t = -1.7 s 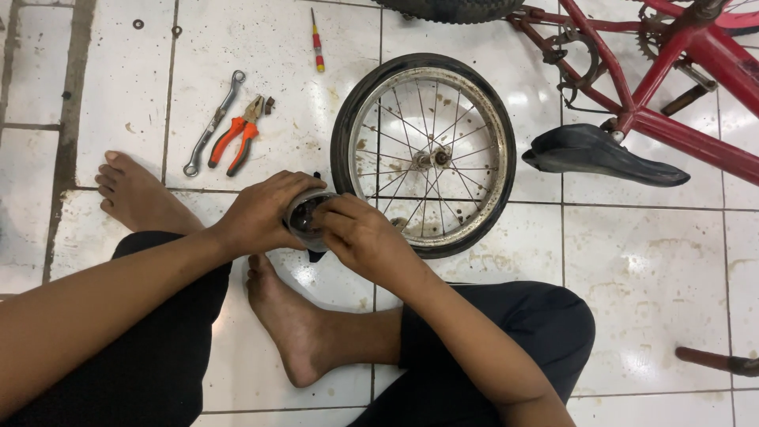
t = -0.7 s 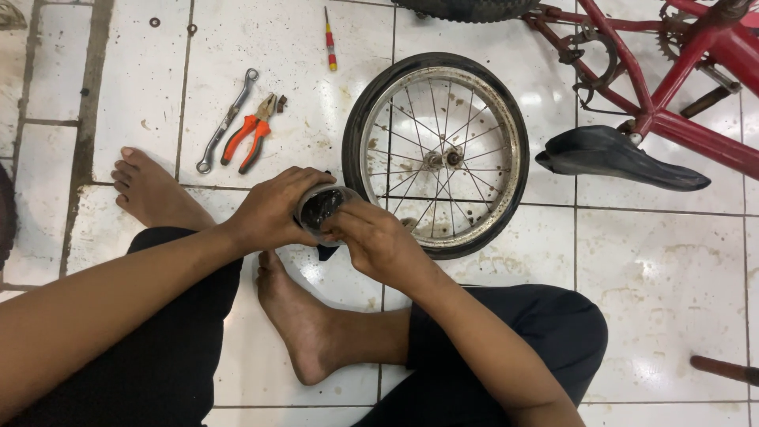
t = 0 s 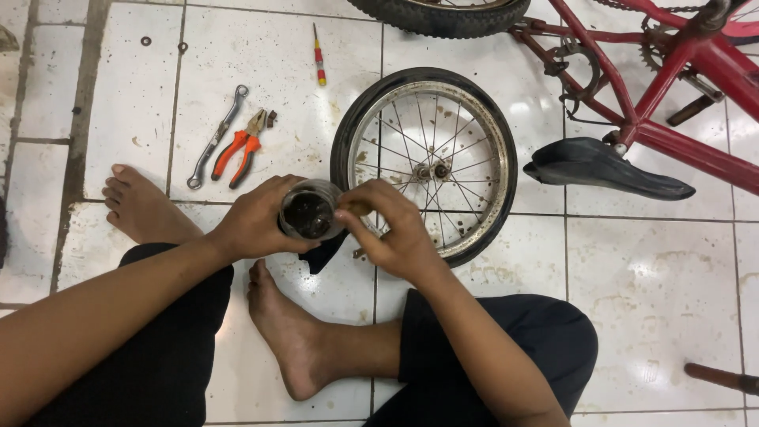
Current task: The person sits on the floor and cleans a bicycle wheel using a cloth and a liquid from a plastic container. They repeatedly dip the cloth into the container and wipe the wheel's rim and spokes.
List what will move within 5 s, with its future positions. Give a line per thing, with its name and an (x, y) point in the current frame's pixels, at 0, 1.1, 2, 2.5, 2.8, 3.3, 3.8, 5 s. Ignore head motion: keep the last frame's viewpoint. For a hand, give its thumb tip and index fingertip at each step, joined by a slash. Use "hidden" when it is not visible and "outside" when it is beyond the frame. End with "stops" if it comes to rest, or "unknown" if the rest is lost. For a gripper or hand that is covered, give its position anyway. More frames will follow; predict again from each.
clear plastic container: (310, 212) (269, 138) stops
small brownish cleaning cloth: (355, 208) (406, 185) (454, 100) (443, 101) (394, 109) (376, 121) (376, 121) (348, 153)
small detached bicycle wheel: (425, 170) (425, 170) (410, 172) (408, 170) (406, 173) (404, 173) stops
left hand: (313, 247)/(312, 190) (319, 224)/(297, 208) (340, 216)/(321, 164) (340, 214)/(322, 159) (340, 208)/(324, 153) (337, 207)/(325, 151) (336, 201)/(328, 144) (329, 203)/(331, 141)
right hand: (335, 218)/(336, 205) (396, 198)/(398, 185) (438, 110)/(453, 93) (436, 109)/(439, 99) (386, 118)/(384, 110) (371, 132)/(368, 123) (369, 126)/(368, 118) (344, 159)/(340, 153)

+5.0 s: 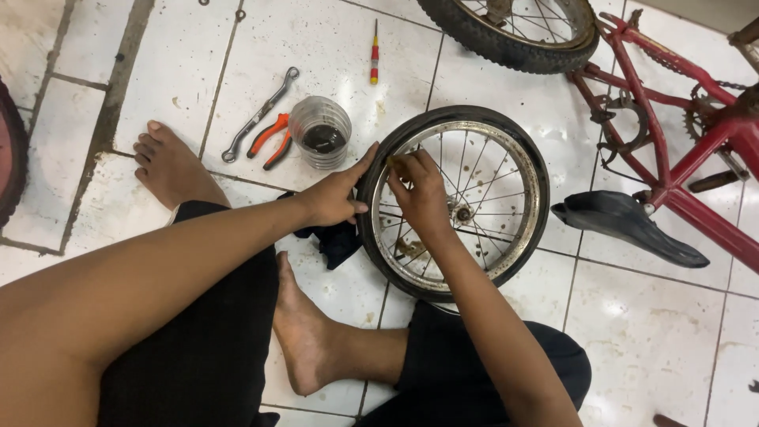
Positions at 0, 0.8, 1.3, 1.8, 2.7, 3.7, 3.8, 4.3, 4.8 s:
small brownish cleaning cloth: (396, 164) (378, 244) (393, 256) (405, 249) (442, 213) (465, 246) (495, 244) (452, 249) (426, 249)
small detached bicycle wheel: (453, 204) (453, 204) (453, 204) (454, 202) (458, 177) (457, 160) stops
left hand: (366, 207)/(380, 147) (365, 202)/(364, 172) (367, 201)/(364, 171) (364, 204)/(362, 177) (372, 191)/(349, 166) (381, 198)/(356, 178) stops
right hand: (391, 168)/(389, 162) (373, 253)/(376, 244) (389, 265)/(393, 258) (400, 273)/(397, 266) (441, 217)/(443, 210) (460, 250)/(461, 243) (490, 247)/(491, 242) (446, 255)/(451, 249) (426, 251)/(432, 250)

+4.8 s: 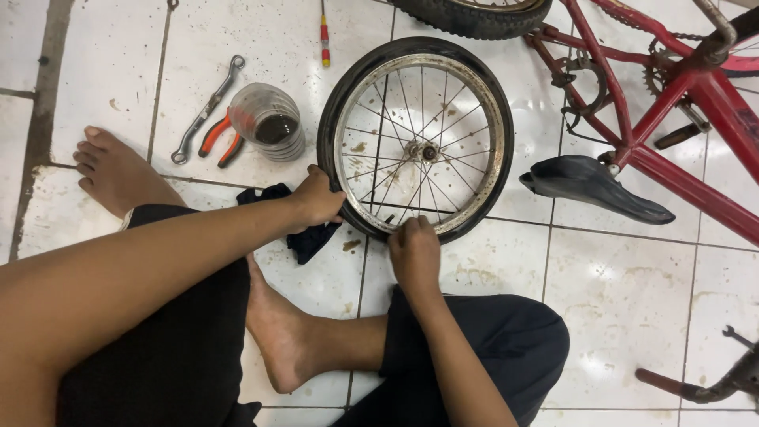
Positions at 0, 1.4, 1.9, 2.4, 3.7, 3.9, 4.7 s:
small brownish cleaning cloth: (397, 234) (422, 231) (441, 235) (474, 222) (484, 217) (480, 212) (430, 259)
small detached bicycle wheel: (416, 141) (414, 145) (410, 155) (405, 162) (407, 170) (403, 171) (404, 185)
left hand: (344, 189)/(314, 167) (338, 185)/(309, 160) (333, 186)/(307, 157) (328, 186)/(302, 155) (368, 251)/(394, 205) (366, 261)/(385, 206) (352, 242)/(368, 231)
right hand: (397, 235)/(403, 234) (419, 239)/(418, 231) (434, 244)/(437, 231) (469, 224)/(473, 219) (473, 218)/(478, 212) (470, 215)/(472, 208) (424, 268)/(428, 255)

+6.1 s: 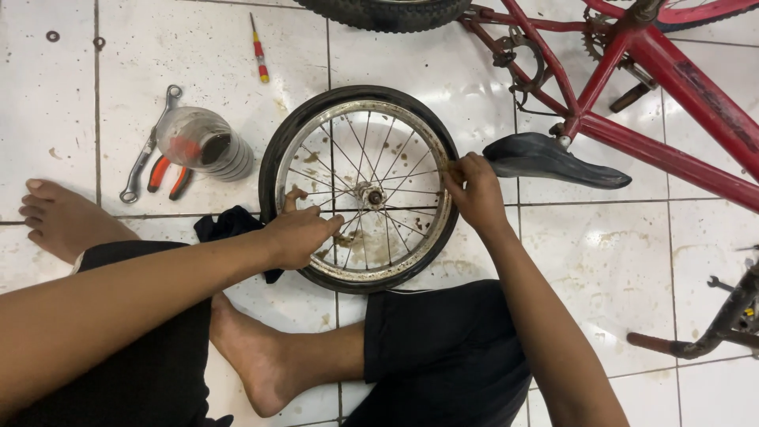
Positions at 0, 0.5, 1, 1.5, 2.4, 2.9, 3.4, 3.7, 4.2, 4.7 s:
small brownish cleaning cloth: (451, 171) (451, 181) (444, 154) (394, 116) (403, 129) (400, 137) (357, 123) (376, 160) (354, 131) (312, 147)
left hand: (301, 243)/(332, 228) (314, 249)/(335, 225) (314, 250)/(337, 226) (309, 247)/(336, 225) (315, 249)/(335, 225) (313, 249)/(337, 223) (310, 246)/(335, 223) stops
right hand: (446, 175)/(454, 177) (444, 185)/(451, 186) (439, 155)/(445, 162) (389, 121)/(394, 123) (399, 129)/(402, 124) (393, 139)/(396, 134) (346, 129)/(355, 123) (367, 166)/(377, 164) (344, 135)/(354, 131) (301, 156)/(311, 146)

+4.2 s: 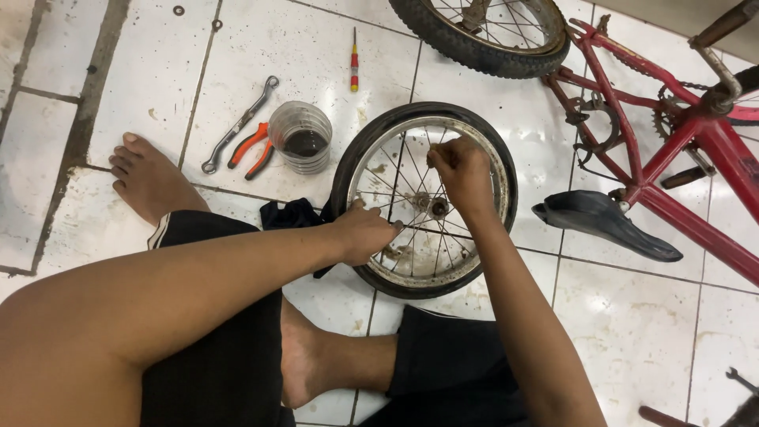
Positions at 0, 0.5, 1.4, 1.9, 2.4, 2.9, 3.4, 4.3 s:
small brownish cleaning cloth: (436, 154) (401, 161) (392, 157) (403, 173) (413, 192) (410, 185) (410, 194) (378, 192)
left hand: (366, 241)/(391, 227) (368, 245)/(384, 240) (370, 243)/(382, 238) (373, 244)/(385, 242) (375, 244)/(383, 243) (372, 246)/(397, 230) (358, 216)/(313, 178) (362, 216)/(347, 197)
right hand: (427, 156)/(437, 154) (390, 166)/(399, 160) (386, 159)/(393, 157) (395, 175)/(402, 175) (408, 195)/(415, 197) (407, 187)/(412, 186) (410, 196)/(414, 189) (381, 199)/(372, 196)

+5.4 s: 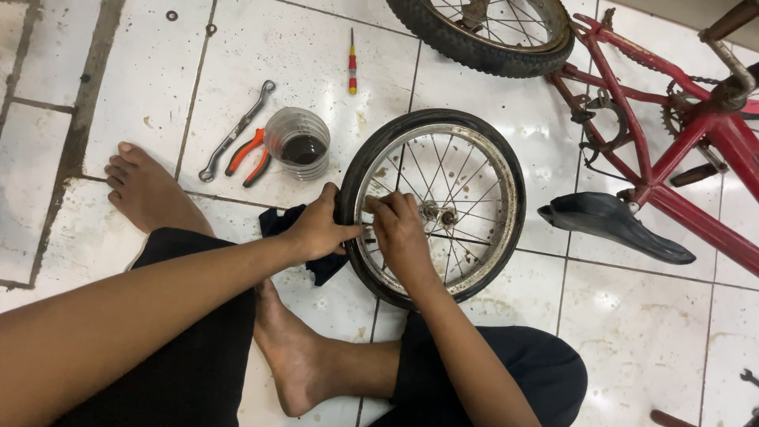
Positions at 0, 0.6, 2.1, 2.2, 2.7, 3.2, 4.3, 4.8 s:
small brownish cleaning cloth: (374, 205) (373, 203) (394, 239) (393, 242) (390, 245) (404, 242) (434, 243) (433, 247)
left hand: (363, 229)/(347, 205) (368, 225)/(351, 202) (364, 217)/(348, 204) (362, 218)/(347, 205) (363, 219)/(346, 207) (365, 214)/(347, 205) stops
right hand: (375, 215)/(367, 210) (377, 216)/(368, 211) (389, 250)/(384, 245) (392, 252)/(385, 246) (389, 256)/(383, 250) (402, 256)/(397, 246) (432, 244)/(430, 244) (430, 250)/(435, 251)

